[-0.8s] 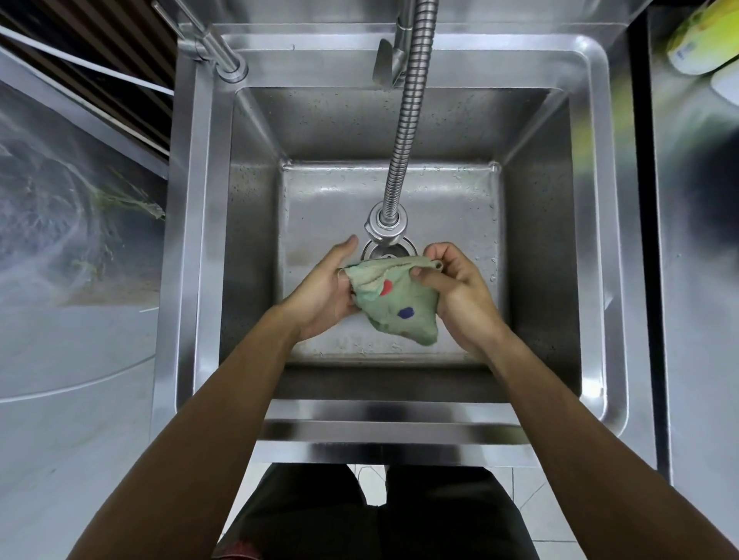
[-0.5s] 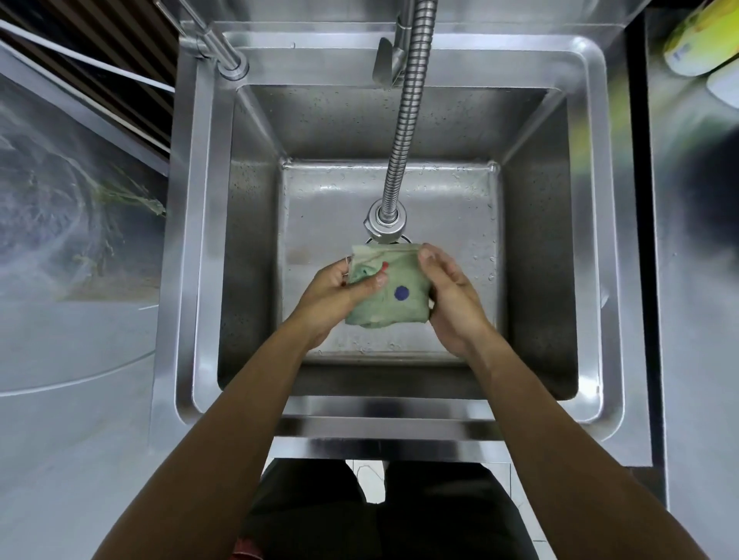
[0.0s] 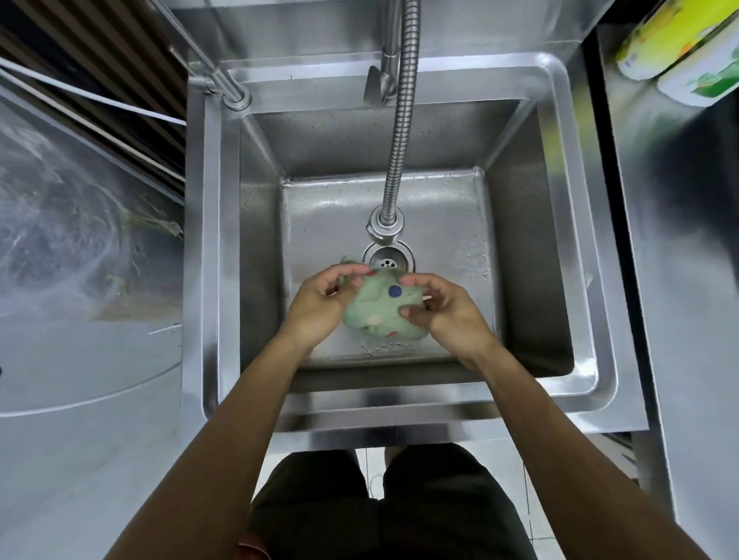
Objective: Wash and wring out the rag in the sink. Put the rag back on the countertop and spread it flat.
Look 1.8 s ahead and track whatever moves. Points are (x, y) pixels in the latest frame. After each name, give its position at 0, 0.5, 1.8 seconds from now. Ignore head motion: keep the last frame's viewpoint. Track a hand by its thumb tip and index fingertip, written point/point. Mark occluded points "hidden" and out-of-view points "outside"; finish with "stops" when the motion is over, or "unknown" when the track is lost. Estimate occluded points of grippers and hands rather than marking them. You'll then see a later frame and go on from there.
green polka-dot rag: (383, 305) (556, 393) outside
left hand: (361, 282)/(369, 270) (550, 329)/(591, 320) (738, 438)/outside
right hand: (400, 316)/(397, 283) (566, 420)/(633, 365) (721, 505)/outside

